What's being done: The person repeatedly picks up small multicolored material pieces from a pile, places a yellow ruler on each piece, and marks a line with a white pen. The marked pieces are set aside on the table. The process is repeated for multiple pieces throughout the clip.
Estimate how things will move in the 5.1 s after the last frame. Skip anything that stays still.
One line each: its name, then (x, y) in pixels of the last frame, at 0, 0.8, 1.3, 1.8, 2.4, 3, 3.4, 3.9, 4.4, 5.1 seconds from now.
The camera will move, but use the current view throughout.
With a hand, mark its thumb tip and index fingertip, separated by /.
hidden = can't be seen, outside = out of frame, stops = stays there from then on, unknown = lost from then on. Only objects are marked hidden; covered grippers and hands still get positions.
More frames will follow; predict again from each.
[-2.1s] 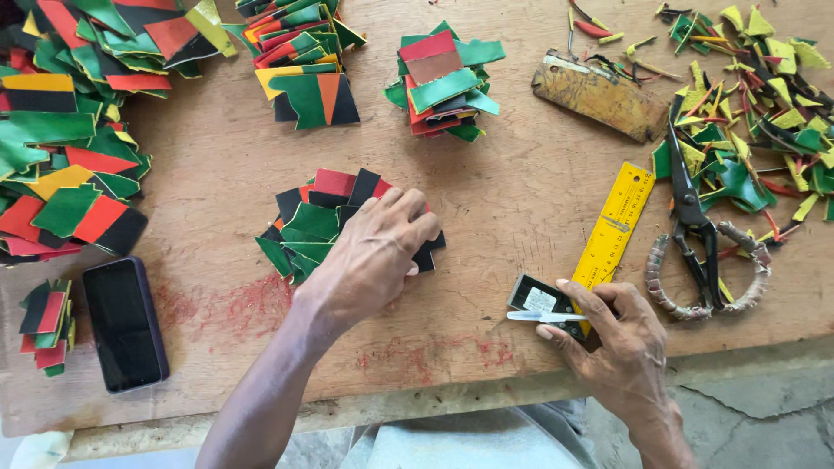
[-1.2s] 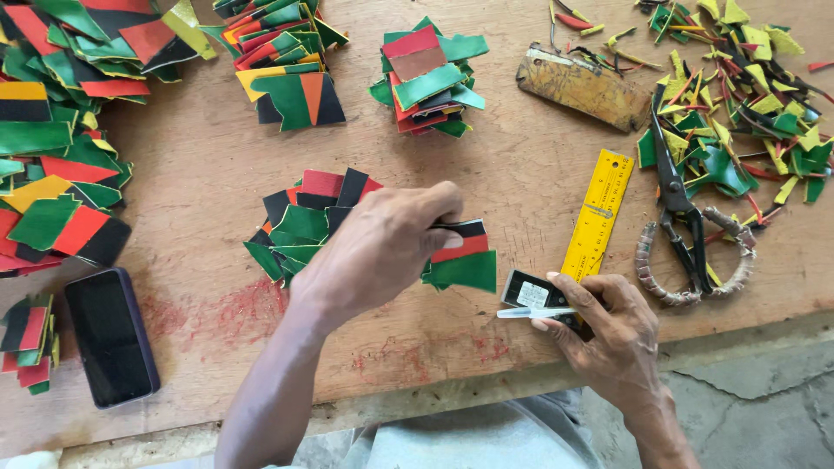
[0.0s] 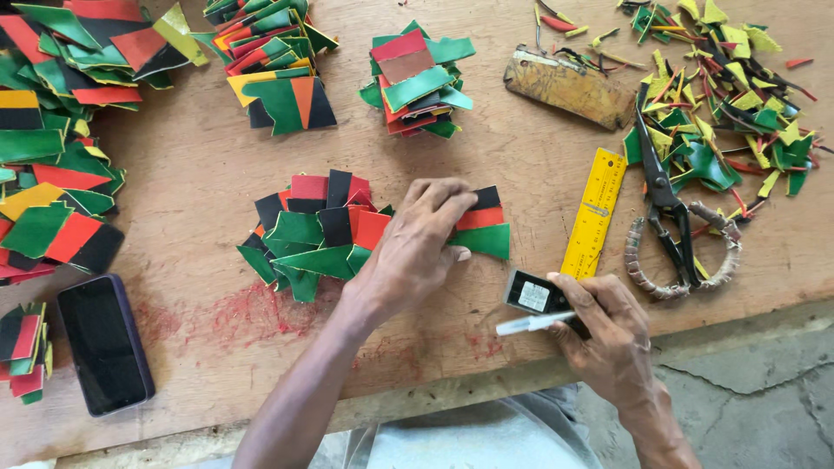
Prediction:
yellow try square ruler: (590, 232) (504, 248) (507, 249) (508, 249) (509, 247) (509, 247) (509, 249) (503, 250) stops
white pen: (537, 322) (476, 370) (477, 373) (480, 374) (479, 372) (481, 373) (636, 300) (594, 225) (589, 228) (593, 255)
left hand: (464, 261)/(476, 199) (471, 252)/(489, 198) (473, 253)/(489, 200) (471, 254)/(489, 202) (474, 253)/(490, 202) (486, 260)/(489, 204) (493, 262)/(487, 200) (491, 266)/(495, 209) stops
right hand: (544, 322)/(555, 275) (500, 358)/(484, 309) (504, 358)/(486, 310) (508, 358)/(490, 310) (504, 359)/(487, 310) (506, 360)/(490, 310) (563, 288)/(547, 267) (543, 213)/(537, 202) (539, 217)/(532, 208) (542, 236)/(538, 224)

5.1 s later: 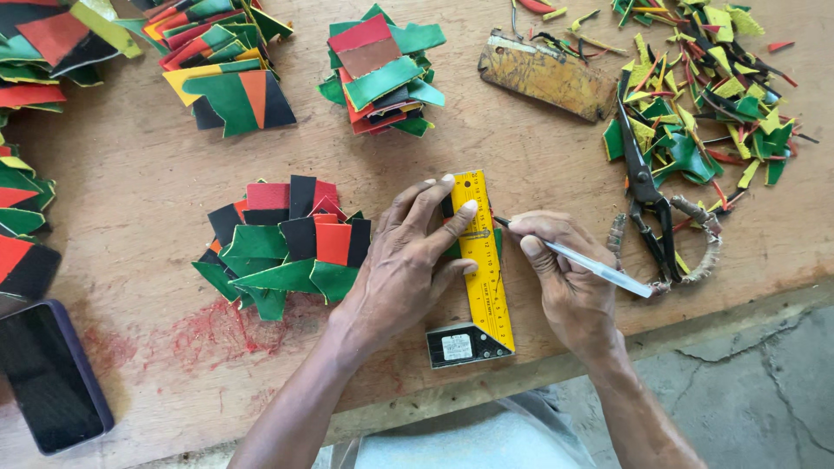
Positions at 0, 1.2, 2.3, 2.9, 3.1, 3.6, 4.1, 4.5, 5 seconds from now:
yellow try square ruler: (481, 254) (478, 254) (573, 242) stops
white pen: (576, 258) (581, 271) (538, 312) (532, 147) (512, 203) (531, 190) (569, 158) (544, 335) (587, 235)
green, orange and black striped piece: (459, 238) (456, 240) (470, 230) (469, 224) (465, 219) (466, 216) (478, 242) (460, 258) (453, 264)
worn yellow-brown rectangular plate: (546, 78) (546, 78) (546, 78) (522, 160) (513, 207) (516, 200) (540, 128) (553, 122) (553, 122)
left hand: (468, 269)/(470, 208) (468, 270)/(468, 208) (463, 264)/(453, 182) (453, 259)/(462, 194) (454, 253)/(456, 189) (457, 251)/(451, 192) (466, 275)/(479, 190) (444, 260)/(462, 212) (463, 272)/(451, 235)
right hand: (523, 239)/(518, 226) (523, 256)/(516, 243) (526, 321)/(538, 272) (538, 193)/(536, 131) (518, 236)/(499, 177) (531, 232)/(520, 162) (573, 185)/(568, 121) (555, 353)/(551, 287) (598, 220)/(601, 193)

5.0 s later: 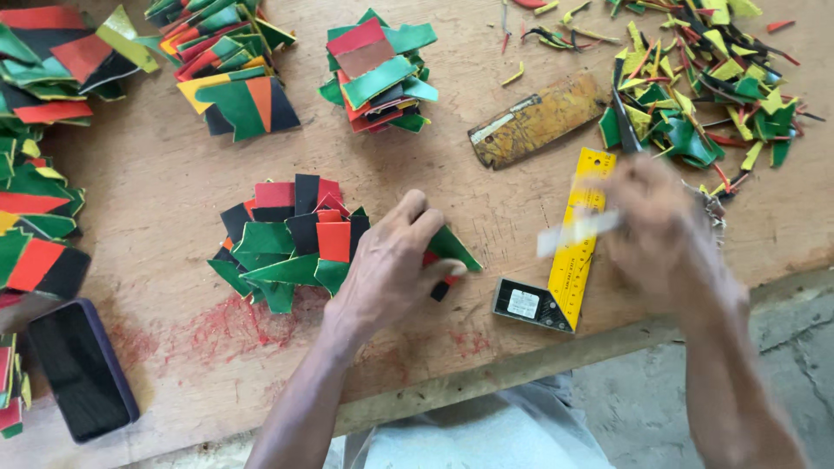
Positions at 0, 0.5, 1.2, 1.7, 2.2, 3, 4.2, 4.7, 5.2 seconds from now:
yellow try square ruler: (577, 240) (577, 240) (577, 240) (577, 240) (577, 240) (545, 251) (463, 249) stops
white pen: (579, 231) (483, 186) (536, 307) (509, 296) (464, 249) (512, 380) (452, 378) (614, 246) (555, 228)
green, orange and black striped piece: (446, 261) (448, 228) (440, 224) (442, 231) (441, 233) (446, 233) (450, 224) (451, 226) (445, 230)
worn yellow-brown rectangular plate: (538, 121) (474, 207) (466, 218) (471, 228) (479, 227) (519, 119) stops
left hand: (455, 268)/(443, 232) (425, 221)/(418, 199) (417, 212)/(414, 192) (422, 214)/(422, 194) (424, 218)/(422, 196) (441, 274)/(444, 215) (442, 268)/(449, 212) (443, 270)/(447, 214) (453, 268)/(442, 215)
right hand: (589, 216)/(590, 189) (498, 215)/(494, 168) (546, 296)/(533, 256) (531, 299)/(514, 245) (477, 261)/(478, 201) (531, 365)/(521, 313) (486, 359)/(451, 319) (545, 242)/(527, 224) (491, 220)/(483, 208)

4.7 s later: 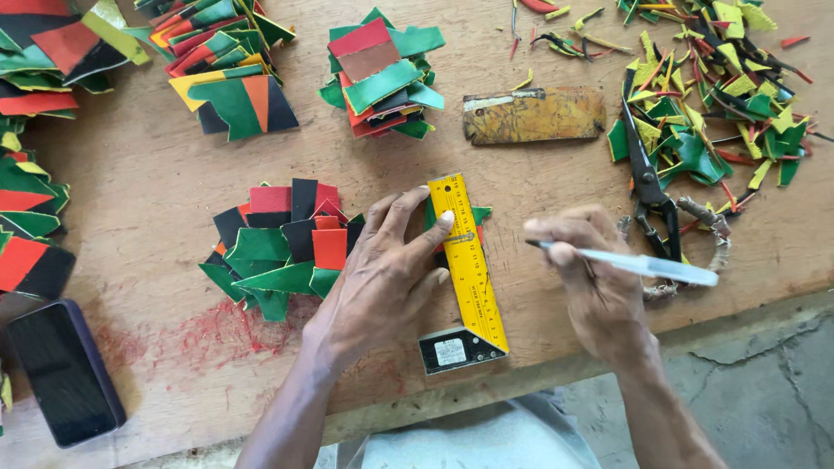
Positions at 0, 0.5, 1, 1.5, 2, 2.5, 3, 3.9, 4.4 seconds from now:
yellow try square ruler: (468, 258) (450, 259) (448, 258) (454, 262) (452, 262) (450, 261) (451, 261) (550, 246) (548, 239)
white pen: (625, 262) (563, 240) (564, 266) (591, 328) (570, 291) (572, 283) (572, 283) (515, 338) (500, 333)
green, orange and black striped piece: (452, 232) (449, 237) (450, 237) (452, 236) (452, 237) (451, 238) (450, 237) (451, 237) (441, 197)
left hand: (443, 278)/(449, 220) (454, 276)/(443, 220) (454, 274)/(444, 218) (451, 274)/(445, 221) (450, 275)/(444, 222) (449, 275)/(443, 221) (450, 275)/(443, 220) (440, 271)/(417, 194) (424, 205)/(399, 160)
right hand: (552, 254)/(533, 233) (496, 228)/(487, 215) (494, 248)/(485, 233) (517, 299)/(506, 282) (505, 275)/(497, 259) (507, 270)/(498, 256) (508, 274)/(499, 262) (519, 344)/(524, 296) (507, 337)/(509, 289)

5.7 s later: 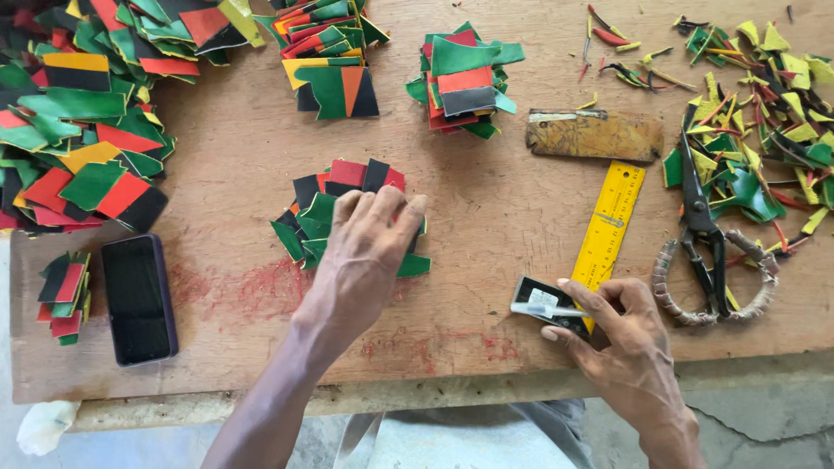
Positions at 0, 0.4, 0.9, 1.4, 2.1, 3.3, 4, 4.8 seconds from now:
yellow try square ruler: (603, 241) (603, 241) (593, 239) (531, 240) (534, 238) (535, 238) (527, 241) (519, 241)
white pen: (550, 310) (558, 325) (538, 365) (493, 370) (487, 368) (486, 368) (633, 292) (626, 295)
green piece with orange and black squares: (407, 250) (502, 217) (517, 222) (524, 225) (523, 224) (522, 223) (520, 230) (510, 228)
left hand: (386, 249)/(420, 200) (500, 218)/(519, 170) (497, 262)/(510, 191) (494, 246)/(513, 200) (495, 244)/(516, 199) (496, 244)/(513, 200) (516, 256)/(512, 200) (511, 258)/(520, 209)
right hand: (547, 337)/(564, 279) (564, 331)/(570, 279) (545, 339)/(552, 293) (518, 350)/(502, 301) (510, 352)/(498, 300) (505, 354)/(497, 300) (574, 264)/(570, 245) (558, 276)/(550, 268)

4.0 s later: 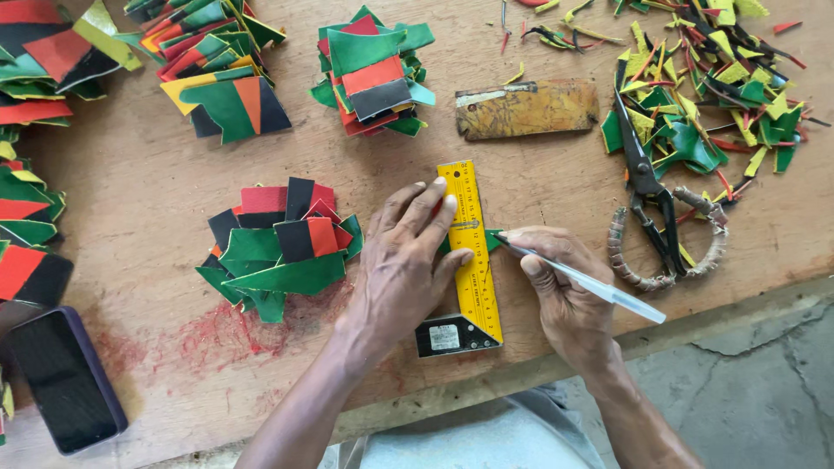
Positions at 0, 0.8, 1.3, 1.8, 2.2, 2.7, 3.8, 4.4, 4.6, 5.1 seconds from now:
yellow try square ruler: (469, 245) (462, 246) (548, 246) (559, 236) (559, 236) (559, 236) (466, 277) (463, 271) (522, 260) (551, 264)
white pen: (586, 281) (581, 284) (498, 326) (518, 331) (519, 334) (521, 330) (457, 400) (452, 397) (487, 381) (545, 97)
green piece with orange and black squares: (464, 229) (453, 229) (459, 227) (461, 234) (438, 276) (468, 241) stops
left hand: (465, 258)/(451, 198) (460, 260)/(461, 207) (444, 246)/(436, 175) (455, 254)/(452, 164) (420, 265)/(458, 206) (470, 298)/(451, 183) (438, 286)/(429, 186) (439, 287)/(437, 204) (454, 279)/(435, 201) (439, 242)/(430, 220)
right hand: (523, 260)/(517, 240) (510, 273)/(501, 266) (495, 349)/(506, 294) (515, 350)/(525, 291) (523, 344)/(525, 288) (520, 341)/(528, 283) (468, 379)/(452, 333) (461, 375)/(455, 329) (501, 366)/(500, 317) (544, 160)/(564, 83)

